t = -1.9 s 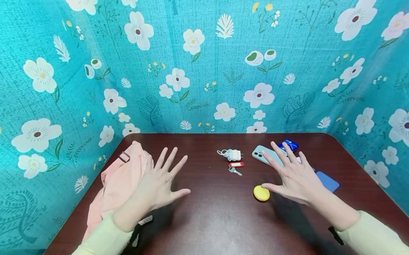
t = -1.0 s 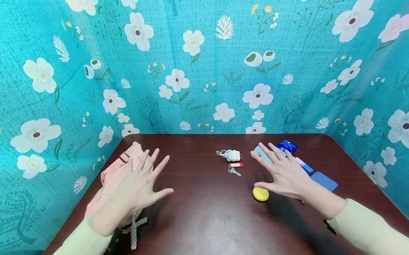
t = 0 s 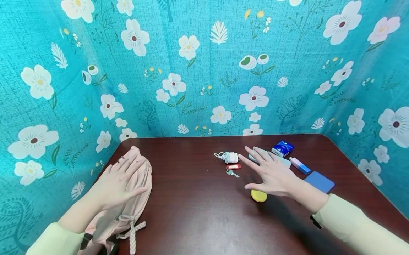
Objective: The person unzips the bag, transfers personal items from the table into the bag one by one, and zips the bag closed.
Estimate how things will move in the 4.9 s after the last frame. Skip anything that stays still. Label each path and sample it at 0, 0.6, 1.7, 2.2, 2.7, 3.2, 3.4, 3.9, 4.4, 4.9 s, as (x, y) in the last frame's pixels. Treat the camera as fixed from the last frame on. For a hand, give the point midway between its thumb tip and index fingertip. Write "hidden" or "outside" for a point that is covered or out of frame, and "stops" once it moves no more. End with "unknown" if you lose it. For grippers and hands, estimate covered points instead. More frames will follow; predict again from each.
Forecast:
pink waist bag: (125, 204) (125, 204) (125, 204) (125, 199) (127, 200) (137, 198) (142, 197) (157, 195) (168, 193) (179, 191)
left hand: (149, 175) (137, 178) (137, 193) (137, 197) (137, 197) (148, 192) (153, 191) (168, 188) (179, 185) (191, 181)
right hand: (246, 172) (241, 176) (229, 183) (222, 183) (222, 185) (219, 187) (219, 185) (216, 182) (213, 180) (214, 178)

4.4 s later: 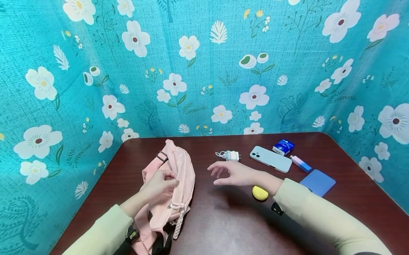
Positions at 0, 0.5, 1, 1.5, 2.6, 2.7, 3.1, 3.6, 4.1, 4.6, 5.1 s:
pink waist bag: (170, 191) (180, 189) (189, 188) (196, 188) stops
left hand: (181, 183) (192, 180) (203, 178) (213, 178) (202, 203) (202, 207) (199, 214) (199, 210) (199, 208) stops
right hand: (214, 178) (215, 176) (221, 176) (232, 177) (221, 174) (220, 175) (217, 182) (217, 190) (215, 197) (214, 204) (216, 202)

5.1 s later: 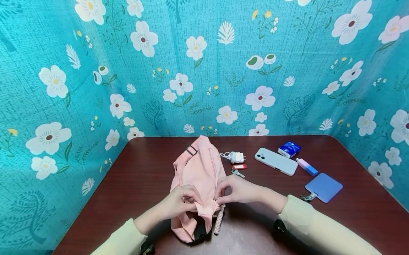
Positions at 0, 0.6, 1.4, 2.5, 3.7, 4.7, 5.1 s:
left hand: (203, 206) (203, 206) (204, 208) (204, 210) (214, 172) (212, 171) (210, 171)
right hand: (221, 203) (220, 195) (219, 179) (217, 157) (216, 158) (216, 159) (215, 155)

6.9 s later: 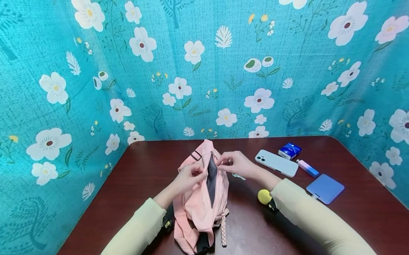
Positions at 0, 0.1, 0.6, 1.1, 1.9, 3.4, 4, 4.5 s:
left hand: (209, 176) (209, 177) (207, 176) (202, 177) stops
right hand: (220, 167) (220, 170) (221, 181) (222, 183) (223, 182) (240, 154) (239, 157) (239, 160)

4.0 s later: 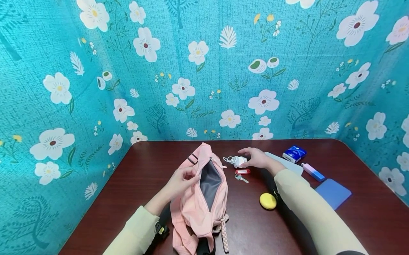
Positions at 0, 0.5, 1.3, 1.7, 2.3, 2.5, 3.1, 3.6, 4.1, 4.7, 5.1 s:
white charger with wrapped cable: (239, 162) (239, 162) (242, 156) (240, 154) (226, 168) (222, 171) (219, 170) (214, 173) (209, 177) (207, 181) (207, 182)
right hand: (242, 159) (242, 162) (247, 158) (244, 157) (230, 171) (226, 174) (222, 172) (219, 174) (211, 177) (215, 177) (221, 174)

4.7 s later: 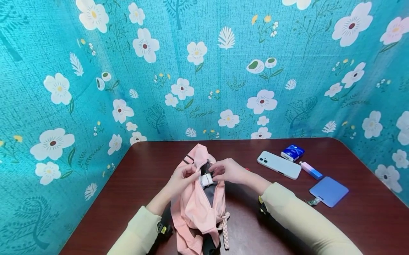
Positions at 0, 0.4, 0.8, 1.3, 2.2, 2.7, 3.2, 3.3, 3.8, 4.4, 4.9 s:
key with red tag: (242, 174) (242, 174) (242, 174) (242, 174) (239, 177) (240, 177) (240, 171) (241, 171) (237, 171) (225, 176) (209, 182)
right hand: (214, 176) (221, 173) (232, 168) (239, 171) (238, 176) (240, 174) (243, 166) (243, 165) (239, 166) (227, 171) (214, 179)

